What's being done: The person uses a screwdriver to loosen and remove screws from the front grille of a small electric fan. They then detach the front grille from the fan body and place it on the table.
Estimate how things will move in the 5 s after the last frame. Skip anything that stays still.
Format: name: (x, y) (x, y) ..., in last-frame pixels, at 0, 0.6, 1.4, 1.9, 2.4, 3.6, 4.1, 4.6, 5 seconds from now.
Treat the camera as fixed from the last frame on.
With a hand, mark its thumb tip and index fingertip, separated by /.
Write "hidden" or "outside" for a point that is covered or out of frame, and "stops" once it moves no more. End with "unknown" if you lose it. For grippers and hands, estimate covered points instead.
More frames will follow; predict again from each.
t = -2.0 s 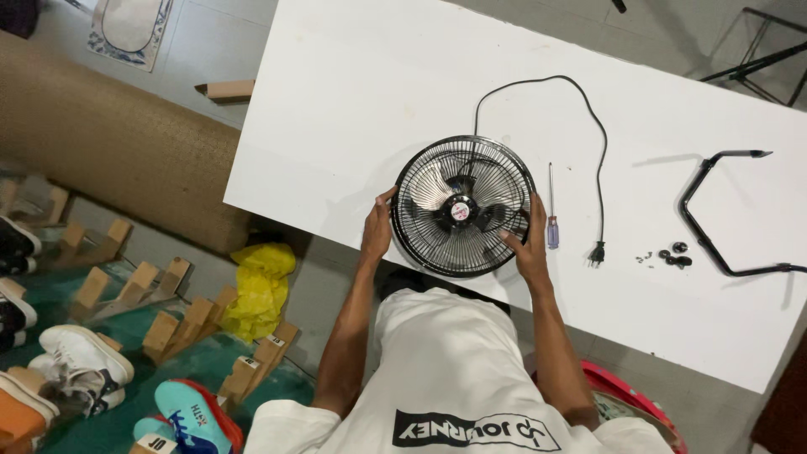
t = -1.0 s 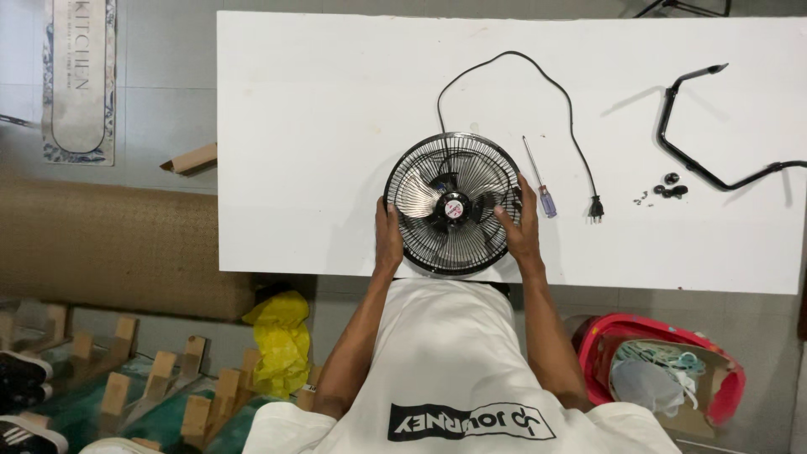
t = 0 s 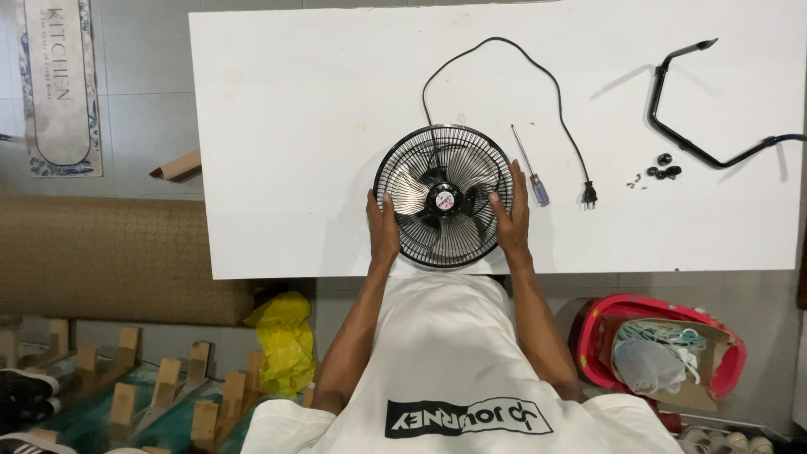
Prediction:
black wire front fan grille: (444, 197) (446, 197) (447, 195) (449, 197) (446, 197) (447, 195) (455, 186) (466, 180) (470, 181)
left hand: (384, 194)/(370, 190) (389, 187)/(371, 186) (395, 175)/(374, 175) (396, 173)/(376, 172) (395, 174)/(373, 175) (395, 178)/(372, 173) (396, 181)/(373, 165) (390, 185)/(359, 151) (371, 190)/(360, 152)
right hand: (490, 190)/(510, 159) (495, 194)/(515, 167) (494, 203)/(521, 176) (495, 207)/(522, 181) (493, 203)/(519, 178) (505, 202)/(524, 173) (531, 207)/(544, 166) (575, 220)/(576, 172) (609, 212)/(584, 161)

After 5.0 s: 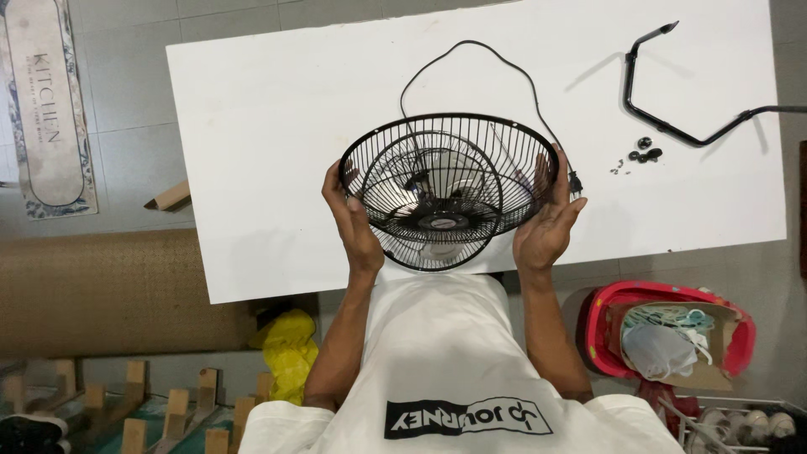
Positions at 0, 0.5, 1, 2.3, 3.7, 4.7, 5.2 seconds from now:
black wire front fan grille: (448, 180) (450, 223) (448, 207) (445, 190) (458, 190) (457, 162) (463, 157)
left hand: (351, 198)/(339, 162) (322, 217)/(351, 200) (364, 231)/(327, 154) (357, 210)/(342, 154) (357, 189)/(331, 124) (309, 135)/(368, 123) (333, 136)/(385, 129)
right hand: (587, 199)/(559, 151) (592, 210)/(557, 154) (548, 206)/(580, 146) (555, 191)/(551, 143) (616, 166)/(550, 132) (586, 167)/(561, 136) (561, 159)/(550, 171)

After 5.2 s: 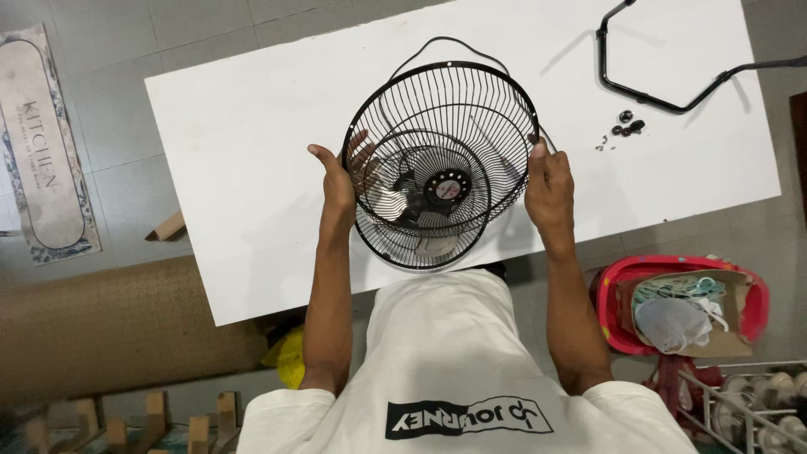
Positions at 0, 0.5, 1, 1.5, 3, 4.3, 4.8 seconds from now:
black wire front fan grille: (441, 154) (444, 159) (451, 155) (466, 180) (458, 197) (576, 205) (606, 181)
left hand: (310, 144)/(364, 133) (307, 157)/(342, 130) (330, 159)/(356, 122) (353, 203)/(300, 136) (368, 196)/(369, 157) (495, 195)/(491, 158) (527, 160)/(523, 129)
right hand: (537, 146)/(530, 159) (570, 148)/(543, 139) (574, 156)/(545, 143) (584, 172)/(563, 136) (575, 191)/(543, 157) (699, 203)/(653, 173) (737, 182)/(689, 153)

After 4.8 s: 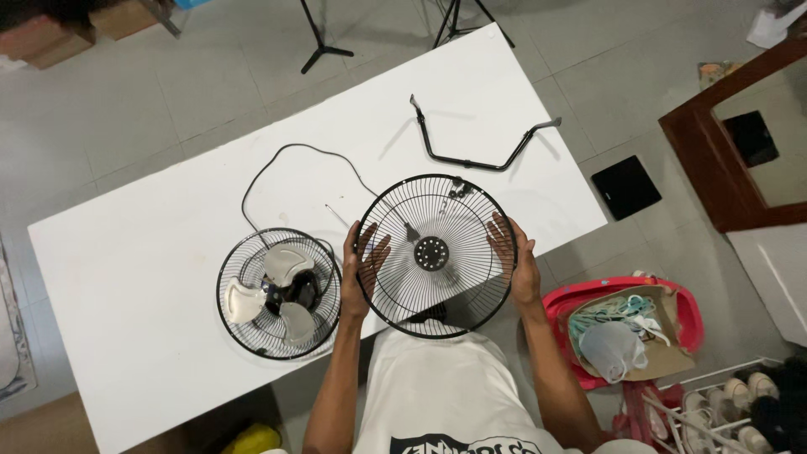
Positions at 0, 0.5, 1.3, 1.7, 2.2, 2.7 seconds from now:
black wire front fan grille: (434, 256) (447, 197) (483, 107) (486, 97) (483, 109) (480, 117)
left hand: (353, 253)/(357, 223) (360, 196)/(368, 177) (379, 145)/(397, 130) (400, 137)/(413, 130) (411, 145)/(420, 142) (412, 151)/(421, 150)
right hand: (534, 239)/(505, 216) (545, 180)/(523, 160) (585, 49)/(546, 49) (572, 35)/(532, 45) (558, 43)/(522, 56) (546, 47)/(511, 63)

